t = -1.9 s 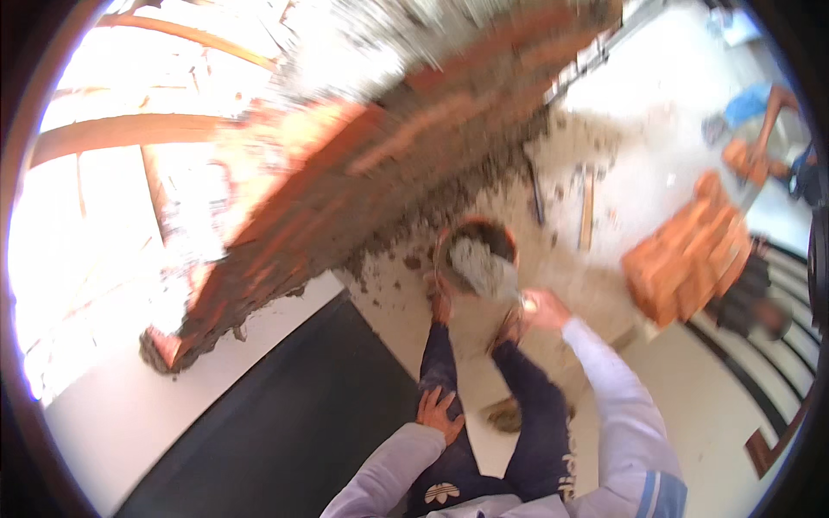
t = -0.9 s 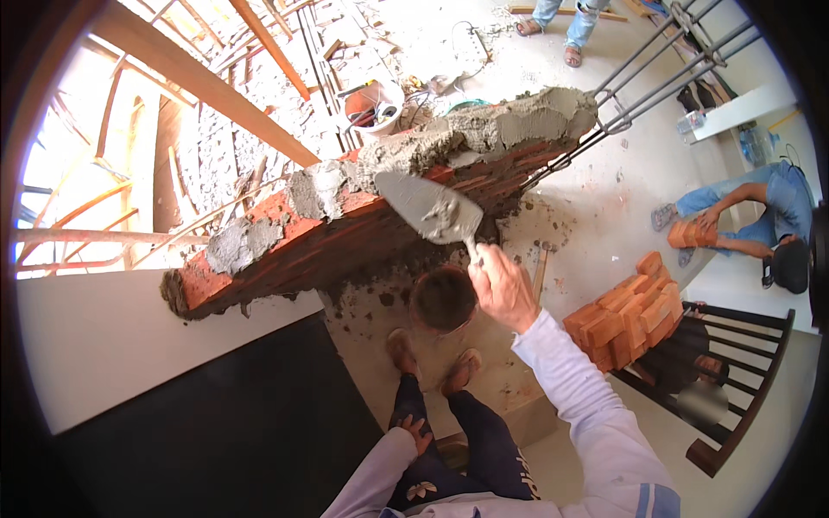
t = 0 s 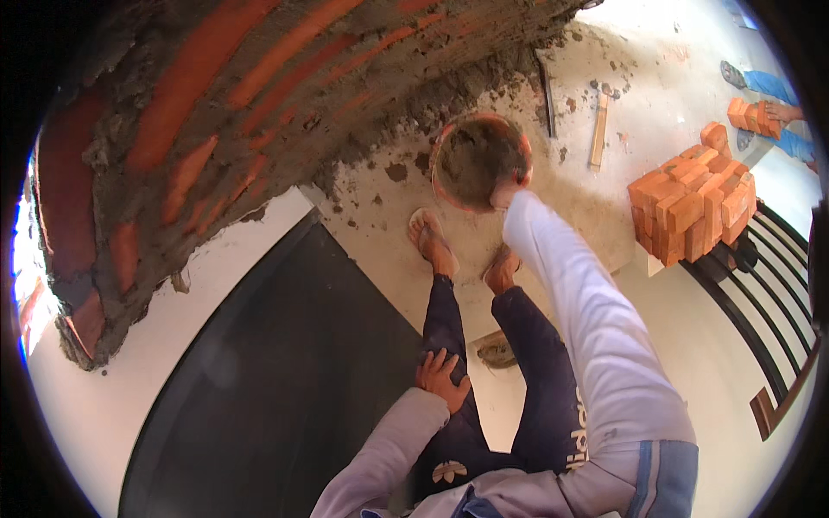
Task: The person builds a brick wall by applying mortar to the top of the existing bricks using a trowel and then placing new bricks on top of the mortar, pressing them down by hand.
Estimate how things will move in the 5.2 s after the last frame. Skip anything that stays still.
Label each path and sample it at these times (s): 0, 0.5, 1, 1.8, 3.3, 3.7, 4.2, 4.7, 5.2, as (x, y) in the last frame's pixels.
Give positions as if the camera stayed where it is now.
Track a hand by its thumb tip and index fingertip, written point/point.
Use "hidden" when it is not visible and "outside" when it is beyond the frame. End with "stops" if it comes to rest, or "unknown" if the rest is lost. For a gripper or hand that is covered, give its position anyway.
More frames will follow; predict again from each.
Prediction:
steel trowel with wooden handle: (501, 168) (457, 182) (539, 219) hidden hidden hidden hidden hidden hidden
left hand: (466, 381)/(453, 358) (459, 385)/(446, 362) (471, 367)/(453, 343) (443, 360)/(428, 336) (390, 337)/(378, 316) (392, 312)/(383, 294) (356, 277)/(358, 267) (350, 293)/(354, 282) (368, 316)/(369, 304)
right hand: (497, 202)/(496, 202) (461, 204)/(465, 209) (580, 281)/(585, 265) unknown

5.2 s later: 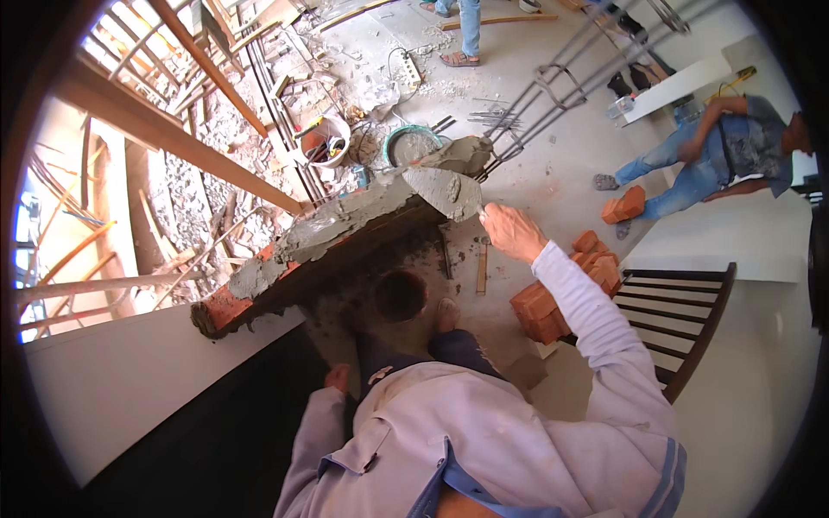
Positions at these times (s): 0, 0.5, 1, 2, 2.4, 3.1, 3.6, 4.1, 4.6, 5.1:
steel trowel with wooden handle: (455, 197) (492, 240) (423, 293) (434, 300) (443, 182) (431, 164) (440, 168) (423, 206) (450, 289) (418, 287)
left hand: (348, 365)/(348, 363) (423, 392)/(408, 386) (421, 419)/(410, 409) (409, 407)/(397, 393) (386, 393)/(374, 385) (383, 362)/(372, 357) (355, 354)/(351, 348) (343, 363)/(342, 361) (427, 403)/(408, 389) (436, 419)/(423, 409)
right hand: (487, 218)/(497, 218) (520, 262)/(529, 262) (428, 289)/(430, 286) (462, 320)/(461, 311) (480, 216)/(473, 197) (475, 202)/(468, 190) (470, 166)/(465, 156) (451, 231)/(465, 233) (477, 306)/(476, 297) (420, 299)/(422, 296)

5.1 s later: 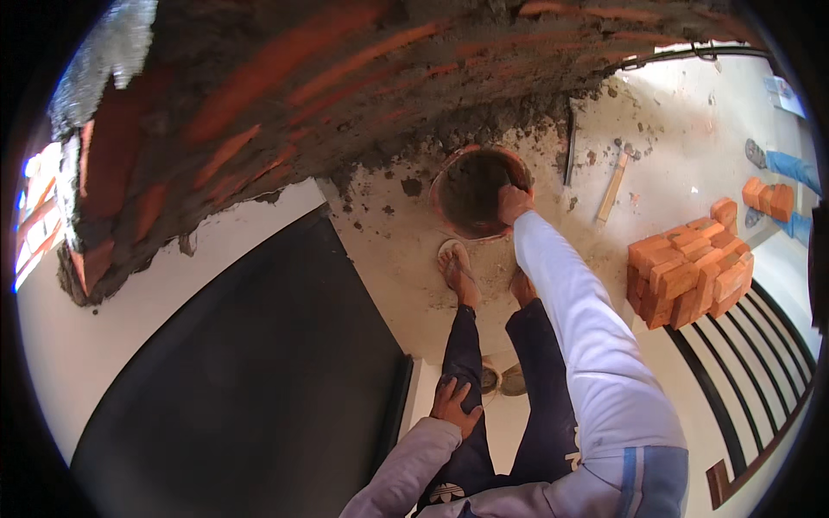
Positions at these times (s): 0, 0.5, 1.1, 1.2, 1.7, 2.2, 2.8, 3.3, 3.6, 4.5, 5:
steel trowel with wooden handle: (499, 181) (457, 209) (698, 280) hidden hidden hidden hidden hidden hidden hidden hidden
left hand: (479, 408)/(463, 383) (458, 410)/(446, 384) (437, 375)/(428, 346) (423, 369)/(415, 337) (399, 354)/(375, 328) (392, 319)/(376, 286) (355, 284)/(353, 256) (338, 288)/(332, 260) (334, 286)/(331, 260) (355, 274)/(358, 260) (354, 289)/(357, 271)
right hand: (498, 202)/(502, 196) (465, 241)/(466, 236) (715, 391)/(712, 355) unknown

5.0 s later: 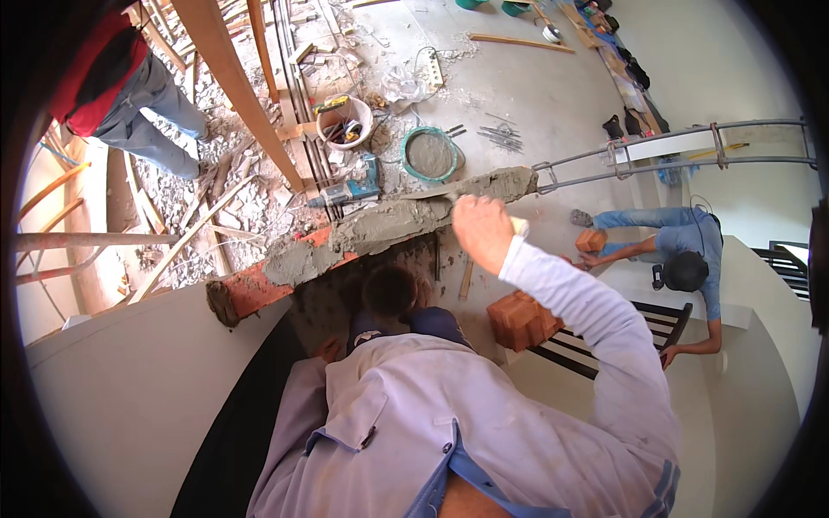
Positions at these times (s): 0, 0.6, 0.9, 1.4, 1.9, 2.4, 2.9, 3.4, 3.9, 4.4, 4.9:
steel trowel with wooden handle: (440, 198) (442, 232) (530, 202) (549, 201) (429, 307) (378, 302) (390, 301) (529, 266) (530, 234) (510, 248) (516, 332)
left hand: (336, 345)/(333, 339) (324, 360)/(317, 353) (347, 364)/(338, 359) (364, 364)/(353, 358) (394, 411)/(373, 387) (386, 406)/(375, 390) (383, 407)/(373, 389) (367, 385)/(358, 368) (342, 387)/(330, 372) (343, 372)/(336, 359) (366, 372)/(357, 362)
right hand: (469, 219)/(471, 200) (469, 250)/(473, 239) (551, 219)/(556, 215) (558, 233)/(565, 229) (441, 327)/(440, 321) (379, 315)/(379, 316) (401, 322)/(398, 321) (496, 305)/(507, 289) (500, 266)/(499, 251) (506, 274)/(488, 270) (499, 345)/(507, 347)

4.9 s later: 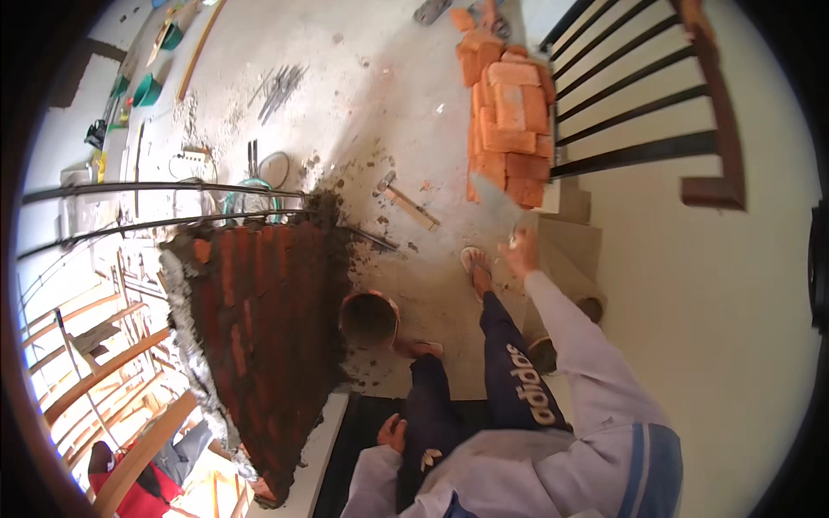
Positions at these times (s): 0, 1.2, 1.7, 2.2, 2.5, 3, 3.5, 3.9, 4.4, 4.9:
steel trowel with wooden handle: (501, 207) (286, 330) (471, 241) (417, 265) (400, 270) (310, 253) (143, 261) (130, 266) (141, 275) (147, 266)
orange clay brick: hidden (179, 445) (106, 397) (130, 315) (141, 282) (153, 279) (153, 282) (146, 305) (162, 286) (167, 291)
left hand: (404, 419)/(396, 413) (243, 446)/(205, 403) (156, 402)/(128, 379) (180, 338)/(146, 311) (189, 306)/(157, 280) (200, 307)/(166, 282) (201, 297)/(166, 270) (199, 324)/(153, 299) (215, 309)/(174, 298) (213, 319)/(171, 307)
right hand: (499, 245)/(513, 232) (311, 405)/(318, 391) (488, 280)/(494, 277) (397, 274)/(412, 270) (395, 283)/(411, 280) (365, 306)/(360, 278) (183, 310)/(166, 277) (166, 310)/(148, 279) (181, 317)/(158, 284) (176, 318)/(157, 281)

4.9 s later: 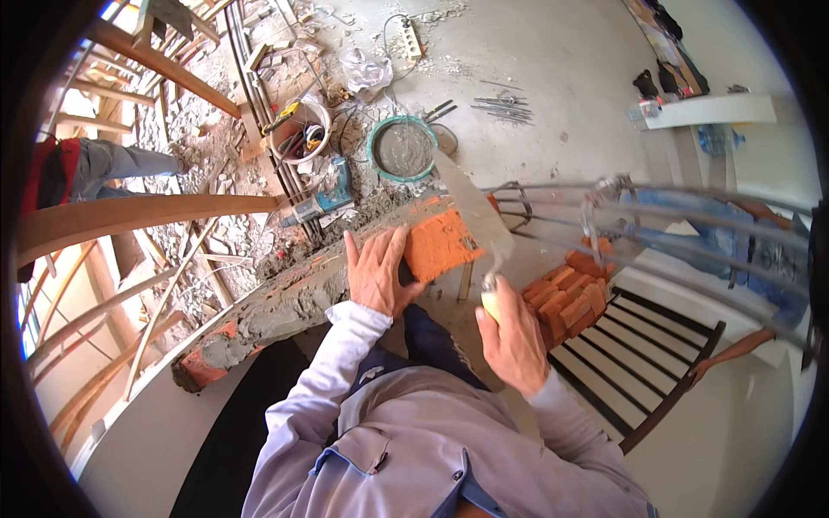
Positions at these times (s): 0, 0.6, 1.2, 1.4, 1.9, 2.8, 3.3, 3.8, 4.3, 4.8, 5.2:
steel trowel with wooden handle: (484, 228) (531, 231) (468, 242) (464, 241) (467, 233) (490, 299) (438, 261) (400, 361) (444, 328) (528, 361) (518, 315)
left hand: (421, 281)/(402, 224) (420, 295)/(407, 231) (420, 278)/(402, 225) (412, 269)/(392, 218) (408, 266)/(386, 206) (395, 248)/(421, 220) (403, 234)/(426, 220) (299, 218)/(315, 180) (307, 386)/(311, 370) (337, 427)/(331, 411) (393, 442)/(375, 426)
right hand: (483, 314)/(500, 275) (494, 332)/(511, 293) (457, 320)/(480, 282) (443, 309)/(470, 278) (441, 301)/(469, 280) (435, 336)/(444, 326) (373, 289)/(387, 278) (370, 406)/(370, 393) (403, 373)/(415, 365) (502, 380)/(509, 381) (495, 316)/(503, 319)

